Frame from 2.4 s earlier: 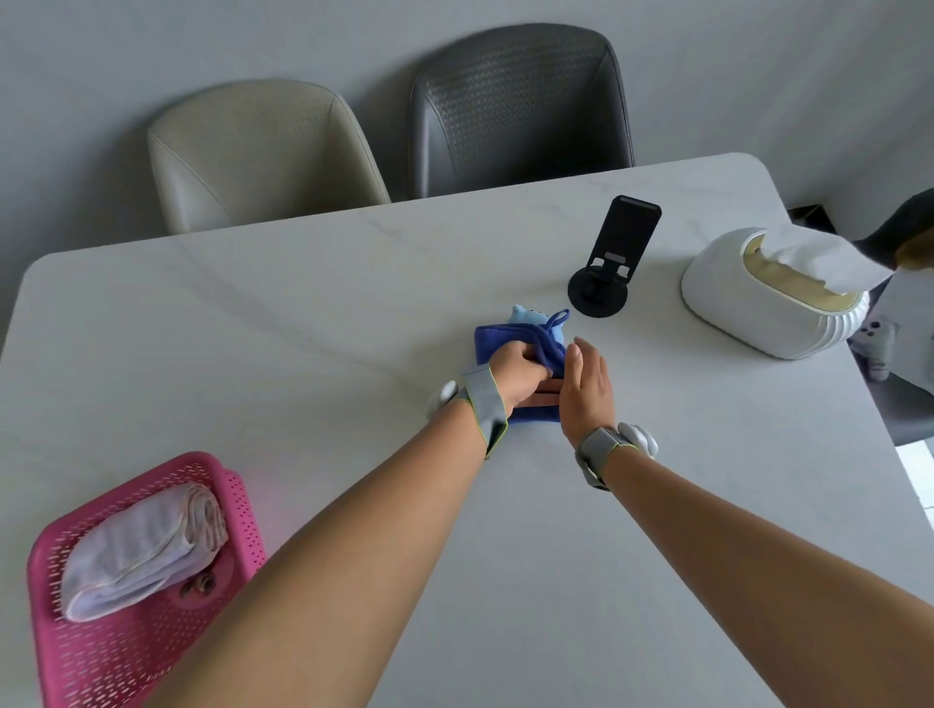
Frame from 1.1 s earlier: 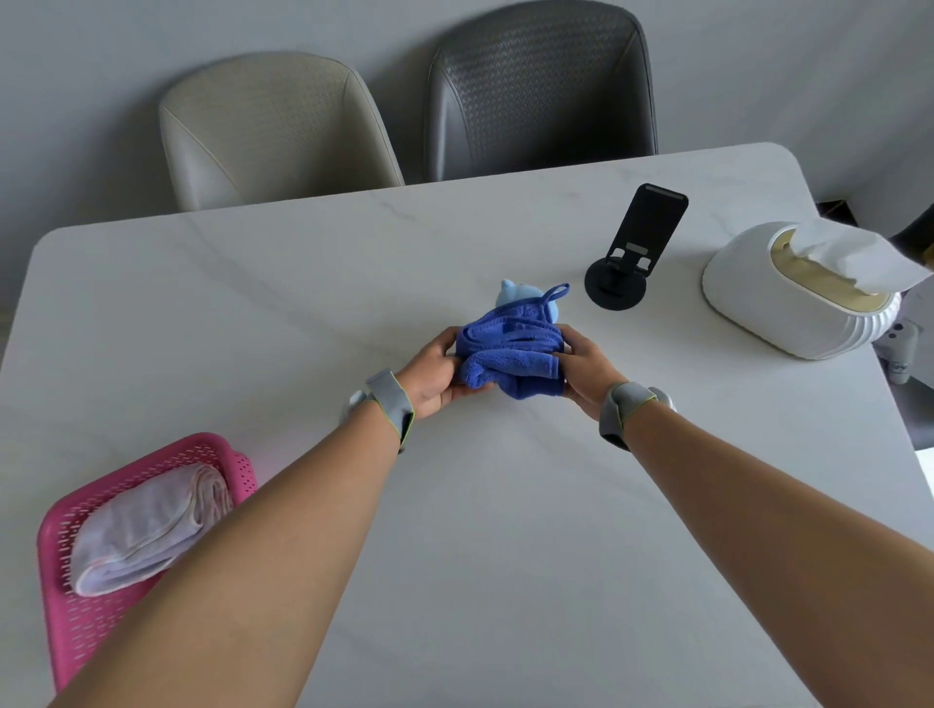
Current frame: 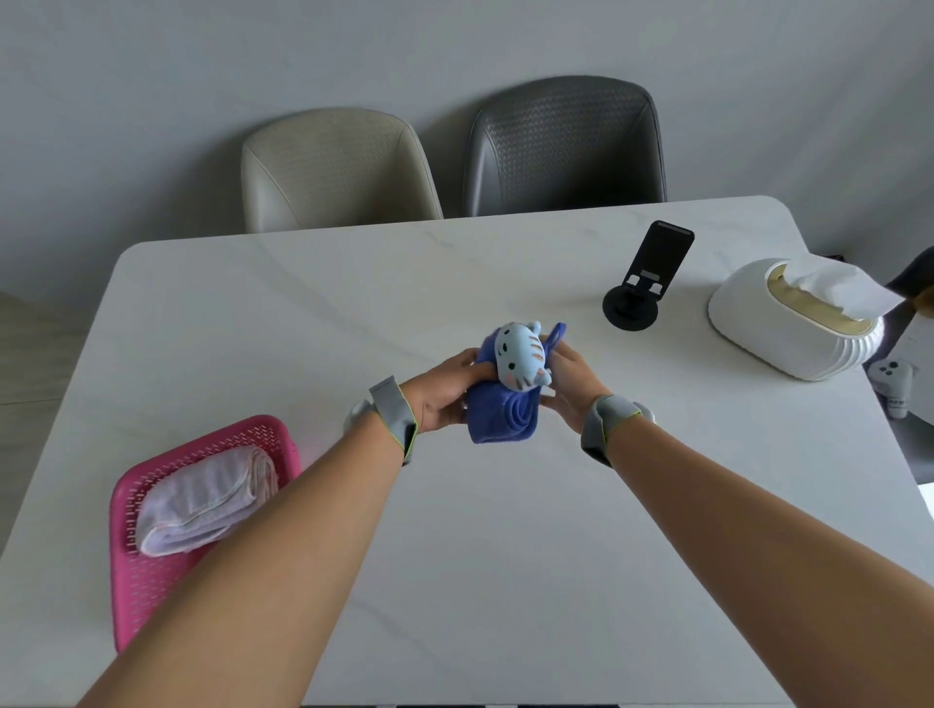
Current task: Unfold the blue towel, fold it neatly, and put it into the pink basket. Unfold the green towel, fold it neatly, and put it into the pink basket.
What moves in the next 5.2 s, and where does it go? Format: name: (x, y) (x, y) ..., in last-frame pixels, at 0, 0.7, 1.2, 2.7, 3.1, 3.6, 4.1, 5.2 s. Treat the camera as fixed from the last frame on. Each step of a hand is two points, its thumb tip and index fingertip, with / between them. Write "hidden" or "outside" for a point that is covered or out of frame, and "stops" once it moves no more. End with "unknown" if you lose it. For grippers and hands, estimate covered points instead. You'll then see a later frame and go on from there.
blue towel with cat head: (508, 387) (355, 401) (234, 496) (203, 585) (201, 572) stops
left hand: (514, 371)/(517, 368) (324, 400)/(308, 395) (152, 526)/(151, 514) (83, 639)/(63, 621) outside outside outside outside
right hand: (530, 349)/(514, 342) (368, 405)/(367, 389) (246, 485)/(247, 465) (182, 575)/(175, 553) outside outside outside outside

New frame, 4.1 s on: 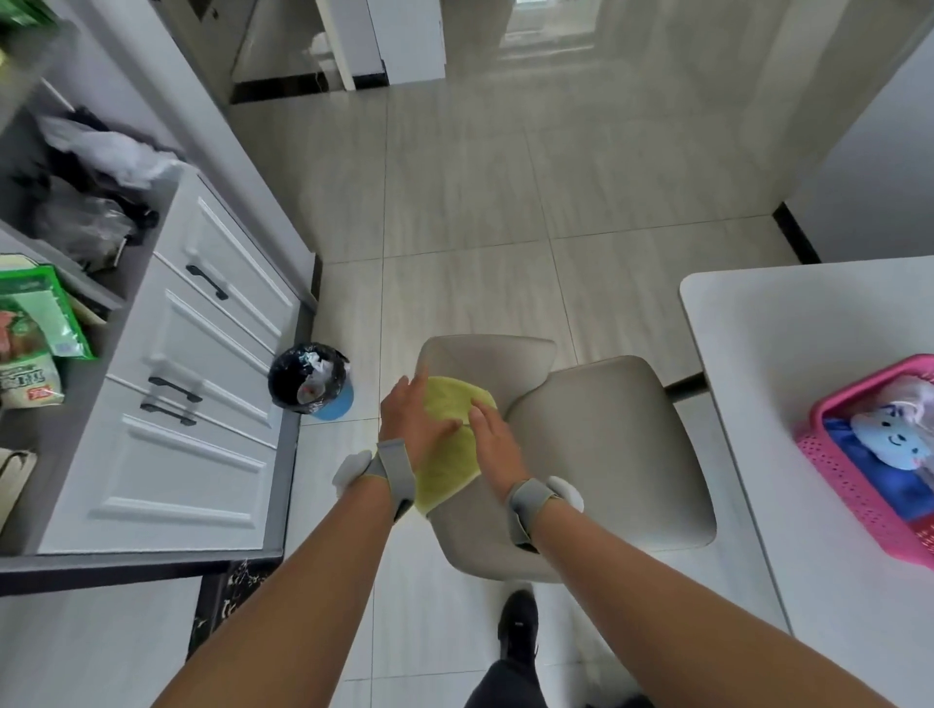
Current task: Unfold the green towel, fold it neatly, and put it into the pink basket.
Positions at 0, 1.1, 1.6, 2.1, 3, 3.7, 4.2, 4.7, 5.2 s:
green towel: (448, 438) (552, 407) (808, 455) outside outside outside outside outside outside
left hand: (460, 420)/(424, 369) (550, 381)/(550, 368) (911, 428)/(920, 363) outside outside outside outside outside outside
right hand: (473, 410)/(469, 400) (555, 363)/(556, 365) (869, 444)/(898, 419) outside outside outside outside outside outside

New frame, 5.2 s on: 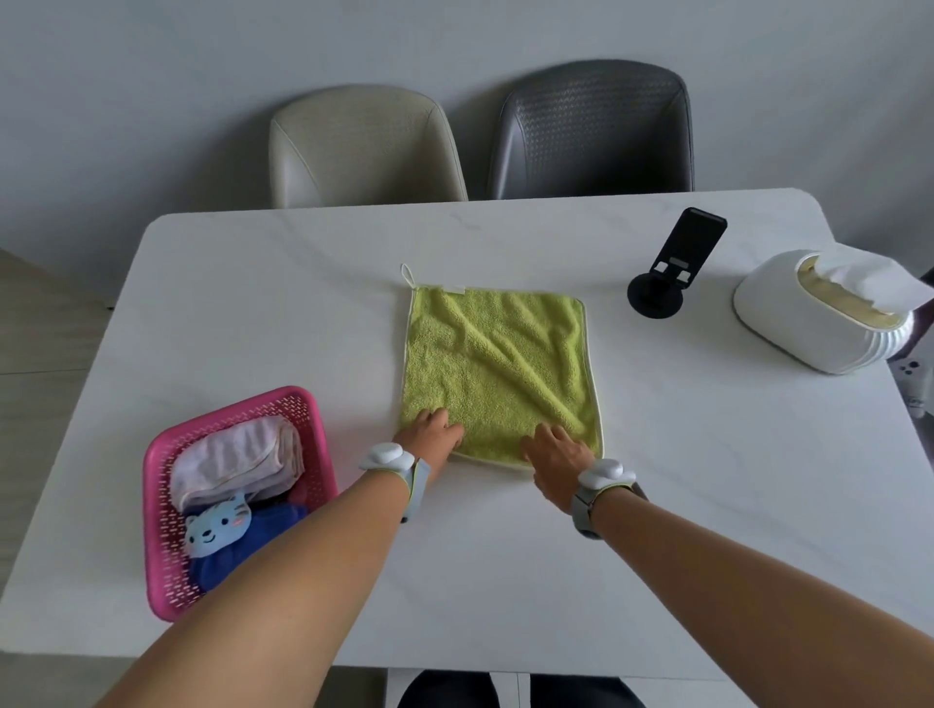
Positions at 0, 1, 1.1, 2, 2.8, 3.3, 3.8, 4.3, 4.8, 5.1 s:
green towel: (499, 374) (493, 394) (493, 386) (494, 344) (494, 343) (502, 337) (541, 332) (537, 342) (536, 364) (525, 369)
left hand: (439, 441)/(451, 434) (406, 403)/(431, 407) (411, 382)/(429, 384) (405, 290)/(417, 285) (428, 336)/(388, 331) (432, 328)/(429, 325) (531, 307)/(525, 304) (509, 321)/(503, 308) (530, 382)/(505, 372) (499, 353)/(452, 366)
right hand: (535, 468)/(526, 447) (590, 434)/(570, 423) (591, 409)/(573, 400) (578, 302)/(568, 294) (490, 326)/(487, 315) (480, 324)/(486, 315) (544, 286)/(504, 308) (571, 323)/(571, 327) (559, 308)/(561, 310) (522, 310)/(519, 309)

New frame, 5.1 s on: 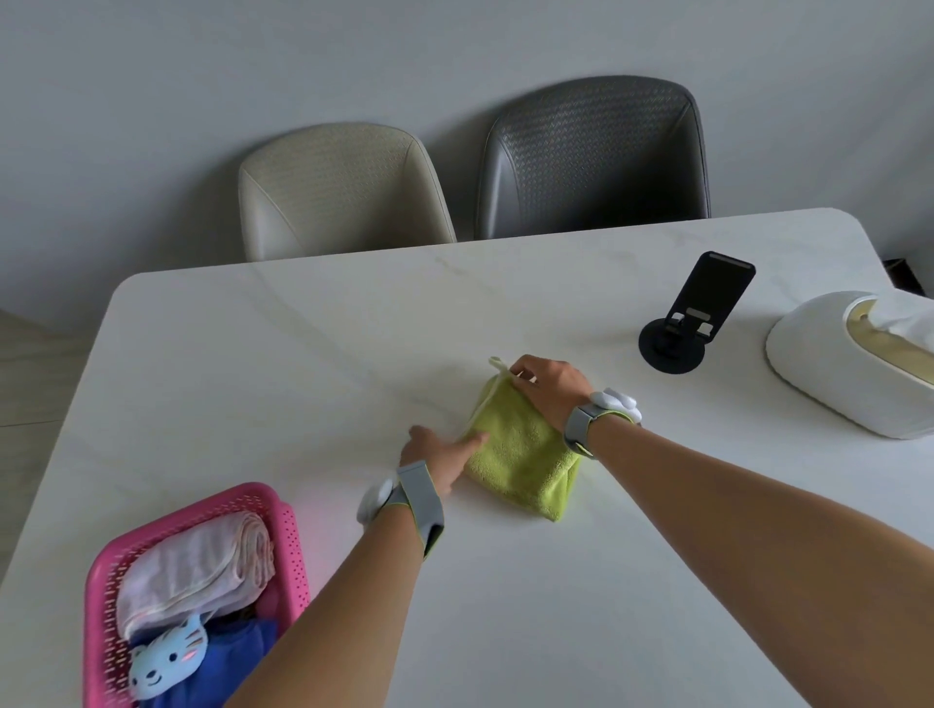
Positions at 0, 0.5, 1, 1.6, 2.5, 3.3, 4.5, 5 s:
green towel: (522, 445) (523, 451) (516, 453) (551, 447) (532, 450) (243, 596) (259, 622) (262, 615)
left hand: (490, 433)/(440, 440) (493, 451)/(479, 439) (502, 456)/(482, 440) (543, 466)/(544, 451) (531, 458)/(499, 422) (240, 582)/(218, 580) (227, 584)/(240, 562) (226, 613)/(226, 569)
right hand: (516, 375)/(513, 372) (539, 426)/(541, 401) (508, 414)/(487, 406) (566, 428)/(581, 410) (534, 421)/(530, 445) (304, 554)/(273, 565) (240, 629)/(208, 609) (229, 677)/(221, 590)

